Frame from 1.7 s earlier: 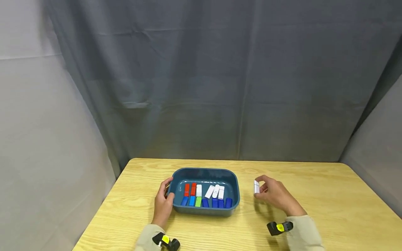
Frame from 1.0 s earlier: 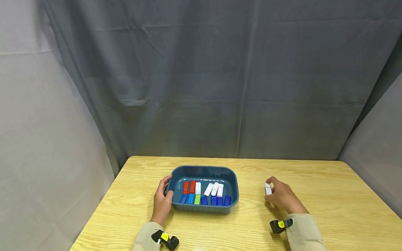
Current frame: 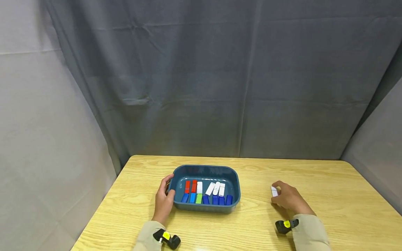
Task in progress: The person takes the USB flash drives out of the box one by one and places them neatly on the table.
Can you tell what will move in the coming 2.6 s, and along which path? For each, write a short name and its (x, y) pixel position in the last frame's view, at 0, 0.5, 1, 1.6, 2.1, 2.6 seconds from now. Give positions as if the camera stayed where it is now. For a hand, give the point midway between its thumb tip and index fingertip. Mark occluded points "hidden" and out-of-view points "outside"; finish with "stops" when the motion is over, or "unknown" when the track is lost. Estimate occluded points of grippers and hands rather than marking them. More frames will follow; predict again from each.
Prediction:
right hand: (277, 191) (277, 191) (278, 189) (262, 178) (246, 179) (230, 186)

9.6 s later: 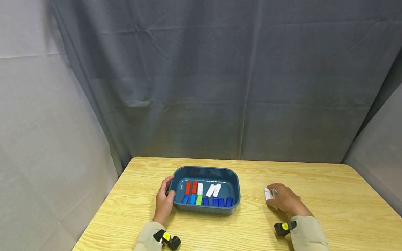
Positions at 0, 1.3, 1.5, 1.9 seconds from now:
right hand: (271, 193) (270, 192) (269, 191) (265, 184)

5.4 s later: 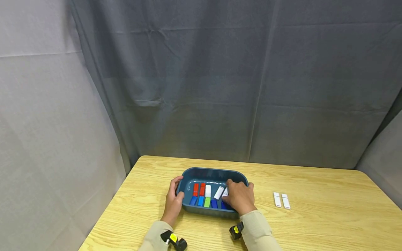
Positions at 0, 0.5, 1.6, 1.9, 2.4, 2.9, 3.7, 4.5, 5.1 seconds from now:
white rounded USB flash drive: (225, 192) (225, 189) (254, 184) (262, 186) (268, 192) (269, 196) (269, 197) stops
right hand: (230, 190) (229, 186) (256, 182) (264, 184) (270, 190) (271, 193) (272, 194) (272, 194) (272, 187)

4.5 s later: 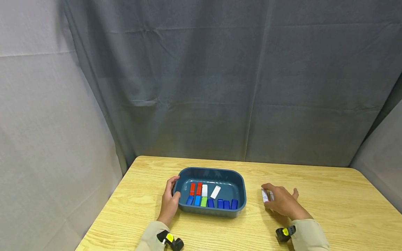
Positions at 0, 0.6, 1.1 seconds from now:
right hand: (268, 193) (268, 186) (258, 175)

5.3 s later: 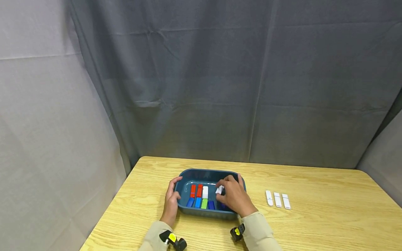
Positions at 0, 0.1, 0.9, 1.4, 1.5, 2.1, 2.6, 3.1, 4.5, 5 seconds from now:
white USB flash drive: (220, 190) (220, 190) (220, 188) (225, 182) (228, 182) (253, 181) (259, 185) (262, 188) (262, 196) (261, 196)
right hand: (222, 190) (222, 189) (223, 186) (229, 180) (231, 180) (256, 180) (263, 182) (264, 186) (264, 191) (264, 192)

